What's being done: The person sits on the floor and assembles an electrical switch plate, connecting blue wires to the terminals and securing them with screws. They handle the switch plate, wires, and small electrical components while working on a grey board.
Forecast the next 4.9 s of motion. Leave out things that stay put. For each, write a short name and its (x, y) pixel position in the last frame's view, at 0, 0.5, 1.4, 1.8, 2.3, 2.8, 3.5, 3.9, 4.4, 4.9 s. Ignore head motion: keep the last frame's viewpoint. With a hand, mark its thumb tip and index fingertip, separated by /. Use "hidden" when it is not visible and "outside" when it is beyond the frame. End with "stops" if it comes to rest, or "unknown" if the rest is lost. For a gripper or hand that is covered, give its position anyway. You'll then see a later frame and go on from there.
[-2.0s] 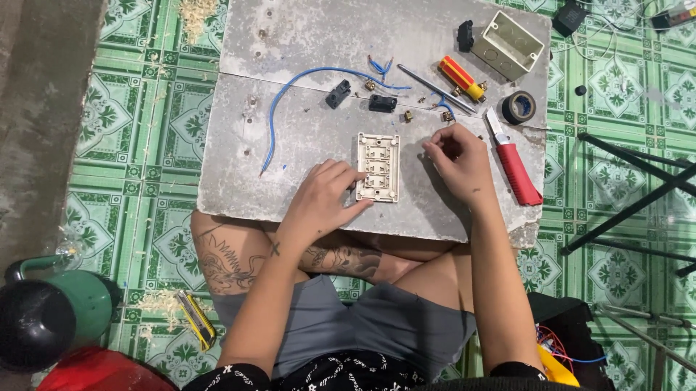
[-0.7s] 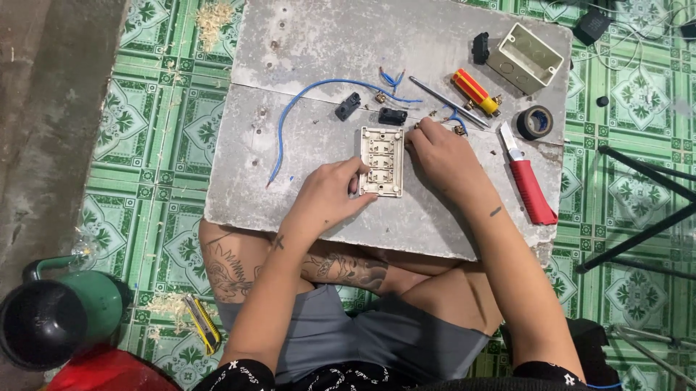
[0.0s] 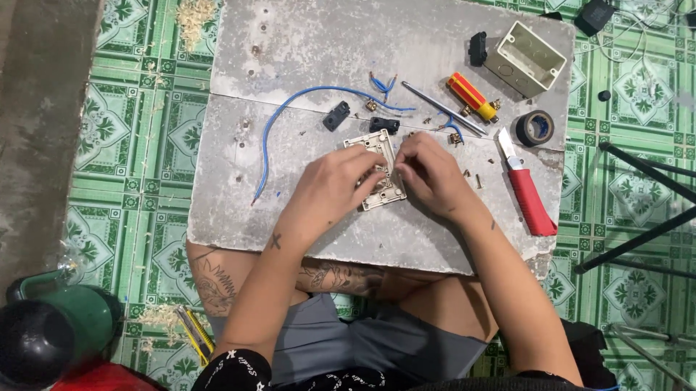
left hand: (380, 177)/(383, 164) (388, 180)/(390, 176) (382, 180)/(385, 181) (377, 178)/(382, 180) (378, 183)/(380, 182) (379, 193)/(378, 166) (383, 213)/(376, 174) (383, 213)/(379, 178) stops
right hand: (394, 167)/(395, 164) (390, 175)/(391, 177) (386, 179)/(385, 179) (384, 176)/(382, 178) (387, 182)/(385, 181) (400, 173)/(399, 169) (395, 182)/(396, 174) (397, 184)/(398, 177) (399, 188)/(401, 182) (400, 189)/(402, 184)

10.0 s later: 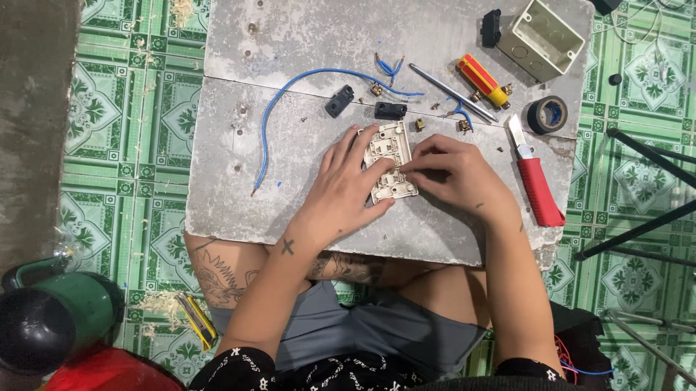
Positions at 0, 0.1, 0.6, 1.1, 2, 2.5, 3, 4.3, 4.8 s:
white switch plate: (388, 162) (388, 162) (388, 162) (387, 164) (401, 155) (398, 154) (397, 145) stops
small brass terminal: (420, 125) (420, 125) (420, 125) (420, 125) (420, 125) (425, 122) (430, 120) (410, 147) (408, 154)
left hand: (390, 203)/(388, 170) (391, 202)/(389, 170) (390, 203)/(389, 170) (389, 204)/(389, 171) (396, 190)/(396, 152) (393, 165)/(395, 150) (390, 152)/(393, 139) (393, 151)/(393, 132) (392, 150)/(392, 132)
right hand: (410, 178)/(404, 169) (410, 177)/(405, 171) (409, 182)/(404, 176) (408, 185)/(406, 178) (435, 96)/(432, 91) (432, 128)/(421, 115) (430, 127)/(428, 111) (414, 147)/(409, 143) (412, 157)/(411, 155)

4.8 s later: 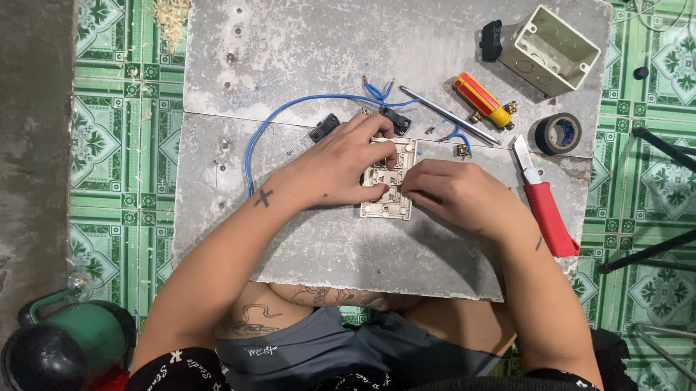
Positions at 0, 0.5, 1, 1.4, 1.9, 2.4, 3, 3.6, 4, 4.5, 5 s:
small brass terminal: (401, 189) (400, 190) (399, 190) (400, 191) (411, 175) (403, 189) (402, 190) (402, 190) (428, 154) (421, 154) (417, 160)
right hand: (405, 196)/(403, 193) (404, 200)/(409, 199) (402, 200)/(412, 202) (405, 202)/(411, 203) (421, 181)/(418, 182) (410, 196)/(413, 195) (402, 200)/(412, 199) (403, 201)/(410, 200) (432, 164)/(437, 163) (429, 163)/(430, 159) (425, 168)/(425, 164)

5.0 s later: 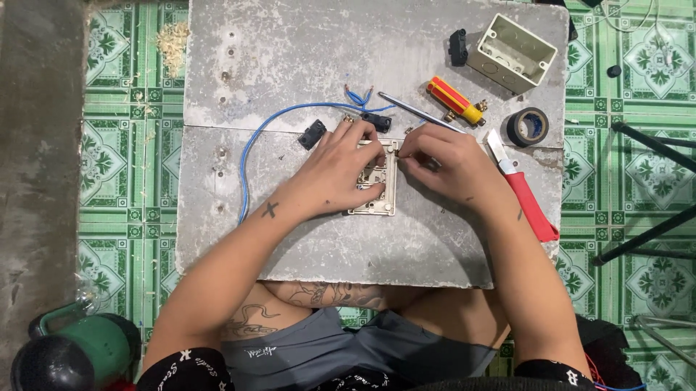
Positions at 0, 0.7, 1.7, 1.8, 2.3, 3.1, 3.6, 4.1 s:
white switch plate: (373, 177) (374, 179) (376, 183) (376, 184) (384, 175) (387, 173) stops
left hand: (378, 190)/(371, 168) (382, 188)/(372, 170) (371, 197)/(374, 178) (371, 199)/(377, 179) (376, 184)/(385, 169) (392, 207)/(394, 180) stops
right hand: (403, 162)/(402, 157) (401, 163)/(400, 161) (411, 162)/(407, 158) (412, 164)/(407, 157) (410, 157)/(405, 150) stops

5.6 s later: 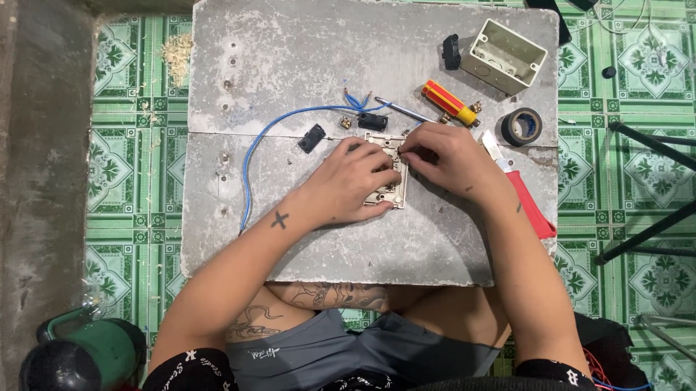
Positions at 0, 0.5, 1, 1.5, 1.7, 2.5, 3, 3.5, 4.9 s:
white switch plate: (385, 171) (384, 171) (383, 170) (380, 178) (391, 202) stops
small brass terminal: (399, 151) (398, 151) (401, 147) (412, 146) (421, 167) (480, 265) stops
grey work board: (373, 140) (373, 140) (373, 140) (373, 140) (373, 140) (409, 151) (404, 145) (389, 143) (379, 138)
left hand: (392, 205)/(389, 181) (385, 187)/(392, 172) (374, 170)/(370, 163) (370, 201)/(375, 192) (349, 241)/(353, 227) (274, 256)/(264, 259) (252, 252)/(240, 231) (244, 260)/(224, 225) (228, 214)/(210, 182)
right hand: (405, 157)/(401, 151) (407, 157)/(403, 152) (408, 153)/(403, 148) (420, 140)/(419, 133) (425, 142)/(423, 137) (559, 213)/(568, 201) (544, 209)/(557, 191) (529, 201)/(548, 180) (524, 211)/(538, 185)

